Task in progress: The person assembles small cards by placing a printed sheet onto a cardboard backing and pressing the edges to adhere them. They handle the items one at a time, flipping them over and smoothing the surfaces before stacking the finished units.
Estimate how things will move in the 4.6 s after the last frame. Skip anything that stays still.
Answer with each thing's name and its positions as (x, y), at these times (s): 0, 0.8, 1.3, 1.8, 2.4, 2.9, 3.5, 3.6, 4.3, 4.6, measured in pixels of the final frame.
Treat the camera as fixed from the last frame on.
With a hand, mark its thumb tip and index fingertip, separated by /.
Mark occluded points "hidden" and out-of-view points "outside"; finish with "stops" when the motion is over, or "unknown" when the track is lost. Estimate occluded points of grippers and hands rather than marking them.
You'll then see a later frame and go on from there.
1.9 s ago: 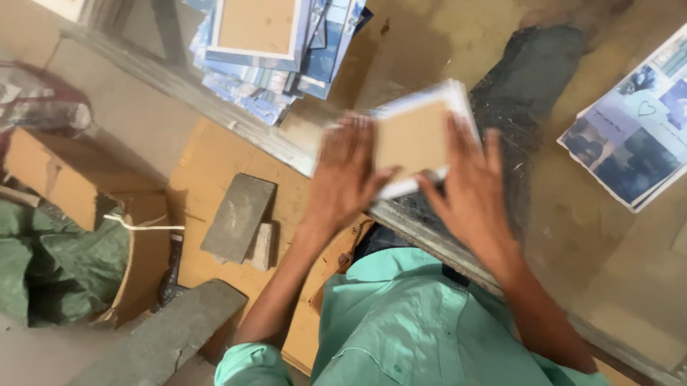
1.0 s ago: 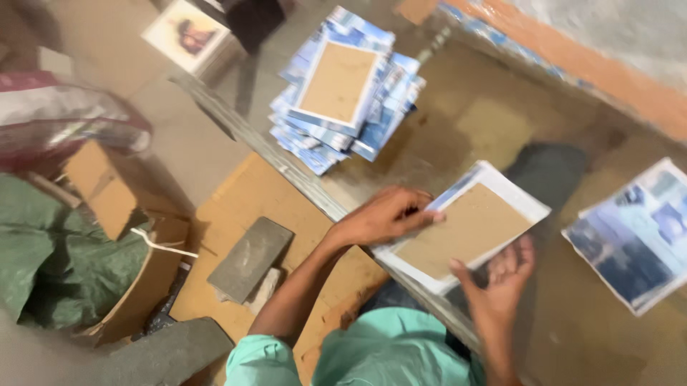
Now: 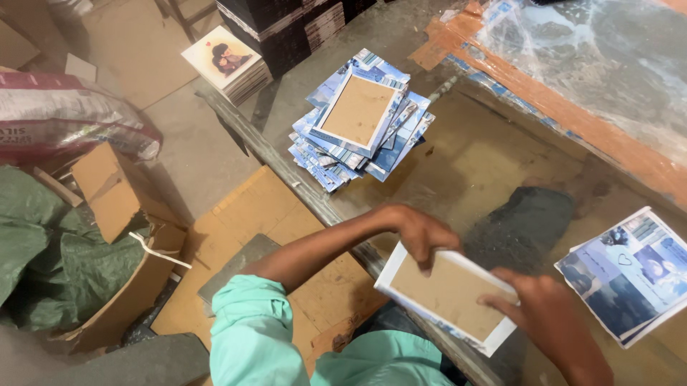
blue collage card with cardboard backing: (451, 295) (459, 255) (459, 254) (454, 258) (482, 229) (478, 228) (466, 267) (469, 264) (467, 273) (463, 274)
left hand: (425, 280)/(455, 276) (434, 246)/(448, 229) (404, 243)/(422, 205) (428, 237)/(438, 215) (452, 236)/(463, 221) (447, 230)/(453, 230) (461, 221)/(462, 239) (456, 212)/(463, 231) (451, 201)/(460, 221) (451, 209)/(458, 219)
right hand: (479, 299)/(494, 273) (457, 264)/(470, 236) (459, 269)/(508, 234) (434, 289)/(489, 243) (501, 274)/(497, 248) (489, 282)/(482, 266) (531, 219)/(504, 220) (525, 226)/(502, 228) (519, 231)/(510, 234) (512, 237)/(505, 237)

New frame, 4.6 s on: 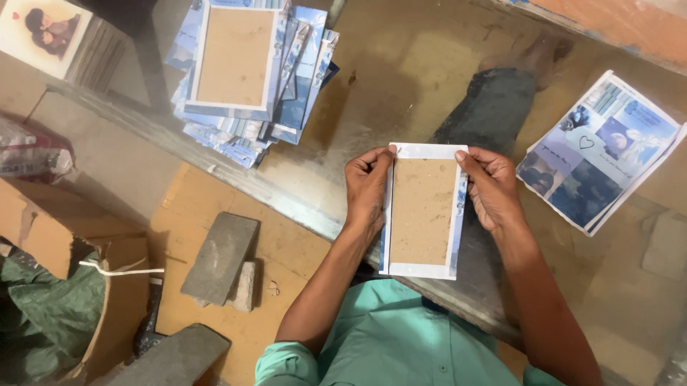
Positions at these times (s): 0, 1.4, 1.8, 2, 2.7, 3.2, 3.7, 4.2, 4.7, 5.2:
blue collage card with cardboard backing: (423, 211) (421, 217) (420, 217) (411, 222) (407, 218) (429, 192) (438, 206) (437, 206) (432, 210) (431, 204)
left hand: (392, 149)/(402, 157) (390, 51)/(394, 24) (448, 147)/(488, 112) (457, 86)/(481, 45) (422, 155)/(411, 153) (407, 171)/(416, 168) (411, 160)/(426, 168) (407, 156)/(422, 165) (401, 145)/(415, 165) (405, 141)/(415, 147)
right hand: (462, 157)/(455, 158) (424, 221)/(424, 178) (422, 219)/(457, 157) (411, 221)/(465, 158) (420, 230)/(471, 164) (479, 168)/(464, 162) (496, 153)/(480, 159) (488, 154)/(476, 159) (475, 161)/(470, 160) (469, 159)/(467, 155)

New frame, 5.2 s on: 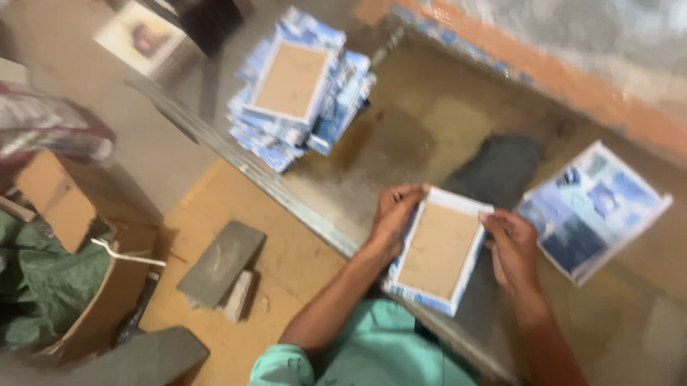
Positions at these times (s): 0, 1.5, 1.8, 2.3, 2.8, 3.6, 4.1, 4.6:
blue collage card with cardboard backing: (440, 250) (426, 258) (424, 256) (416, 252) (412, 253) (222, 39) (304, 77) (304, 77)
blue collage card with cardboard backing: (590, 210) (590, 210) (590, 210) (590, 210) (590, 210) (590, 210) (603, 198) (632, 197)
left hand: (426, 186)/(434, 193) (421, 234)/(436, 217) (439, 182)/(441, 191) (466, 197)/(488, 183) (517, 218)/(542, 207) (278, 84)/(283, 64) (389, 192)/(402, 167) (418, 211)/(421, 197)
right hand: (482, 215)/(480, 212) (438, 263)/(453, 208) (438, 256)/(446, 216) (429, 254)/(469, 215) (427, 256)/(493, 214) (478, 224)/(531, 193) (534, 221)/(539, 220) (574, 223)/(581, 224)

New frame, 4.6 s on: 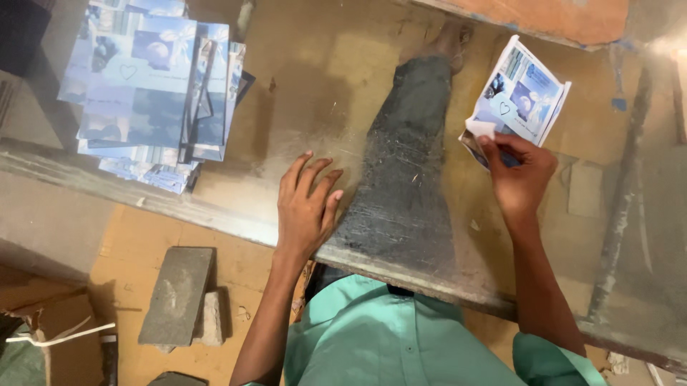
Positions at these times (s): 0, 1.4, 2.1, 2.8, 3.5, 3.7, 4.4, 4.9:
blue collage card with cardboard backing: (521, 105) (432, 183) (454, 180) (473, 164) (463, 158) (462, 159) (543, 160) (599, 164)
blue collage card with cardboard backing: hidden hidden (466, 195) (444, 182) (449, 173) (452, 175) (452, 165) (472, 113)
left hand: (340, 190)/(338, 174) (415, 200)/(433, 191) (423, 194)/(427, 184) (430, 184)/(434, 170) (437, 184)/(445, 175) (438, 186)/(446, 179) (406, 194)/(415, 196) (403, 147)/(391, 131)
right hand: (485, 139)/(491, 137) (468, 161)/(476, 173) (487, 160)/(501, 162) (445, 188)/(473, 168) (457, 182)/(468, 175) (466, 178)/(478, 184) (565, 167)/(562, 171) (642, 191)/(635, 193)

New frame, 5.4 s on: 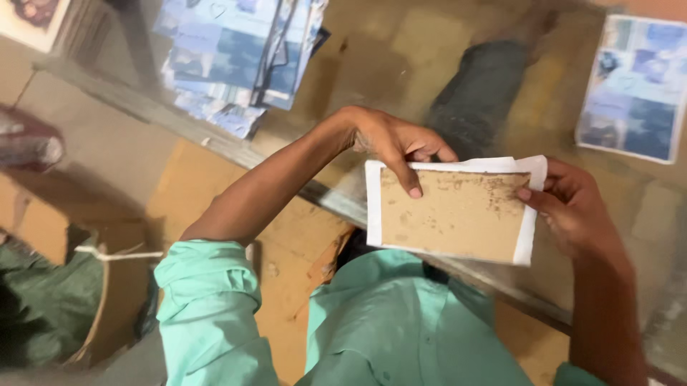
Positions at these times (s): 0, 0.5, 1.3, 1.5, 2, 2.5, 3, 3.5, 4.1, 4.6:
blue collage card with cardboard backing: (453, 210) (411, 199) (419, 169) (415, 162) (439, 143) (444, 181) (440, 171) (436, 166) (427, 184) (425, 187)
left hand: (418, 200)/(456, 187) (387, 188)/(408, 166) (397, 163)/(405, 148) (345, 155)/(351, 142) (401, 167)/(398, 159) (405, 165)/(424, 147) (402, 165)/(420, 137) (435, 135)/(424, 117) (397, 114)/(420, 128) (406, 120)/(416, 130)
right hand: (526, 191)/(519, 173) (438, 186)/(435, 157) (419, 174)/(422, 134) (458, 166)/(495, 116) (449, 173)/(482, 133) (469, 172)/(474, 142) (438, 182)/(445, 145) (425, 208)/(460, 138) (486, 126)/(467, 134) (472, 131)/(471, 120)

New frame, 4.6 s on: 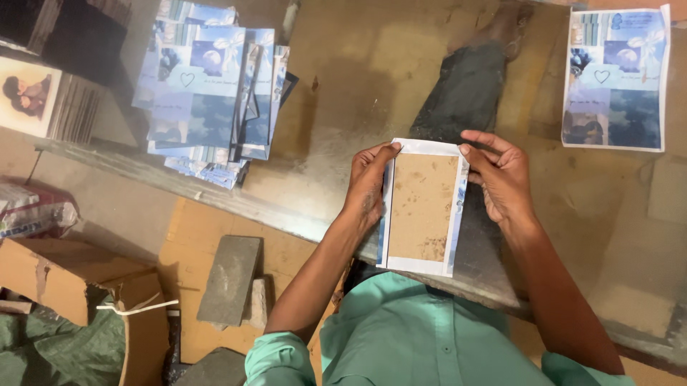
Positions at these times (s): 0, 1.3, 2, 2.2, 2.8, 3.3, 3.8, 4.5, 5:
blue collage card with cardboard backing: (422, 207) (422, 201) (416, 207) (415, 209) (420, 209) (413, 206) (403, 209) (469, 152) (440, 202)
left hand: (397, 146)/(407, 154) (450, 134)/(440, 135) (401, 149)/(407, 139) (404, 190)/(407, 144) (408, 170)/(408, 165) (437, 126)/(466, 100) (487, 141)/(508, 115) (417, 209)/(413, 203) (396, 152)/(411, 159)
right hand: (464, 148)/(464, 136) (464, 147)/(484, 129) (449, 167)/(464, 144) (447, 168)/(455, 161) (428, 209)/(424, 158) (423, 211)/(459, 142) (409, 204)/(473, 139) (508, 165)/(516, 129) (502, 147)/(482, 162)

